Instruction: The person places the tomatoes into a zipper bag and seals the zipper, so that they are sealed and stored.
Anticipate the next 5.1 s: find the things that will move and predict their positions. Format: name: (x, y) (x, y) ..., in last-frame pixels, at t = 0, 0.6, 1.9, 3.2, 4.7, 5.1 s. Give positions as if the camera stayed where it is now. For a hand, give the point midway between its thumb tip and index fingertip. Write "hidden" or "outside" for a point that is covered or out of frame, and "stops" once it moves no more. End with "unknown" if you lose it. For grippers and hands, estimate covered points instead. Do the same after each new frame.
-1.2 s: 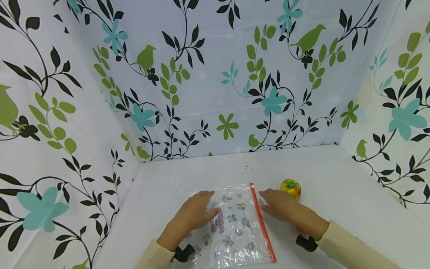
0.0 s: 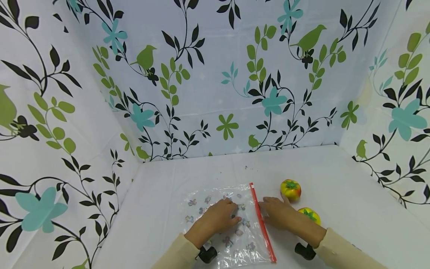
left hand: (235, 213) (236, 213) (247, 209) (245, 207) (242, 209) (239, 209)
right hand: (257, 213) (257, 213) (254, 215) (255, 217) (247, 212) (247, 213)

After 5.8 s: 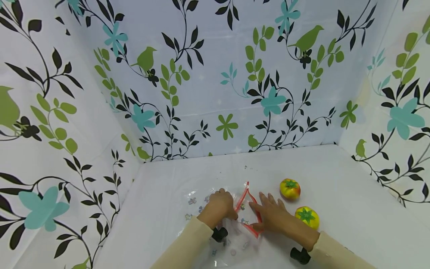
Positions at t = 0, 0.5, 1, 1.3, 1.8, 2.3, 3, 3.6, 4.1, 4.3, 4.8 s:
yellow-red tomato with green stem: (290, 189) (290, 189) (290, 189) (290, 189) (290, 189) (290, 188) (290, 189) (276, 188) (258, 192) (250, 197) (240, 205)
left hand: (227, 209) (221, 214) (220, 213) (220, 211) (219, 209) stops
right hand: (247, 215) (247, 214) (245, 210) (257, 190) (285, 185) (287, 189) (287, 189) (274, 189) (256, 192) (249, 196) (239, 204)

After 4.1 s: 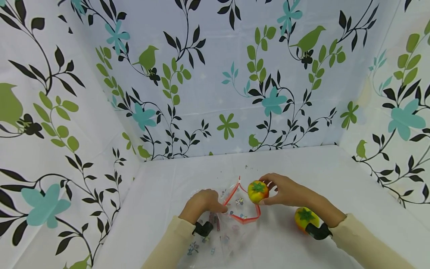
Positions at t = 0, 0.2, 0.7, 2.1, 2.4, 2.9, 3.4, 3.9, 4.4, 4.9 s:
yellow-red tomato with green stem: (258, 191) (251, 196) (241, 204) (236, 204) (234, 202) (230, 199) (228, 198) (229, 198) (230, 200) (230, 202)
right hand: (256, 191) (249, 195) (239, 204) (239, 209) (237, 212) (233, 213) (231, 213) (233, 214) (234, 214) (239, 210)

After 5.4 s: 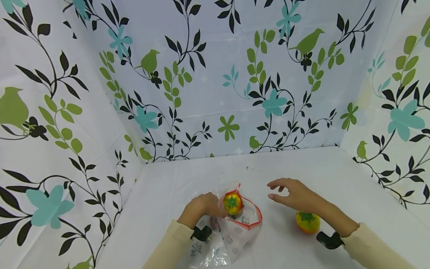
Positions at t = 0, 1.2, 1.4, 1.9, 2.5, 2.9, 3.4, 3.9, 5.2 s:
yellow-red tomato with green stem: (232, 203) (234, 205) (234, 206) (236, 207) (235, 208) (236, 208) (236, 209) (236, 211) (231, 207)
yellow-red tomato with green stem: (308, 220) (307, 221) (308, 220) (307, 220) (290, 210) (278, 204) (255, 209) (252, 217) (247, 222)
right hand: (264, 192) (305, 219) (306, 219) (305, 219) (287, 210) (275, 205) (253, 209) (250, 216) (248, 222)

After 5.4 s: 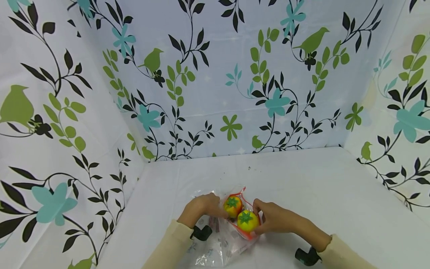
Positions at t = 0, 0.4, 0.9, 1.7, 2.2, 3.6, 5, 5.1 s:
clear zipper bag with red seal: (220, 230) (219, 230) (219, 230) (219, 229) (220, 229) (239, 226) (240, 215) (240, 215)
yellow-red tomato with green stem: (232, 206) (230, 204) (229, 202) (228, 201) (227, 202) (229, 200) (224, 219) (225, 220)
yellow-red tomato with green stem: (248, 221) (242, 219) (241, 216) (238, 215) (242, 213) (252, 195) (256, 220) (256, 221)
left hand: (220, 212) (220, 212) (221, 207) (222, 183) (223, 182) (206, 184) (199, 184) (199, 184)
right hand: (250, 223) (246, 226) (245, 227) (242, 231) (247, 229) (269, 186) (273, 179) (272, 179)

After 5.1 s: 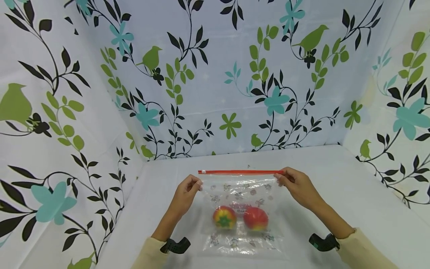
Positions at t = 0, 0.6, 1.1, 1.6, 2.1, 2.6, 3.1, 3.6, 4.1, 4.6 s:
yellow-red tomato with green stem: (256, 219) (256, 219) (256, 218) (255, 218) (254, 219) (255, 219) (254, 219) (249, 217) stops
left hand: (199, 183) (199, 172) (199, 172) (200, 173) (199, 175) (199, 175) (197, 176) (191, 175) stops
right hand: (272, 177) (269, 175) (268, 171) (228, 171) (199, 175) (198, 176) (207, 176) (237, 172) (258, 170) (255, 168)

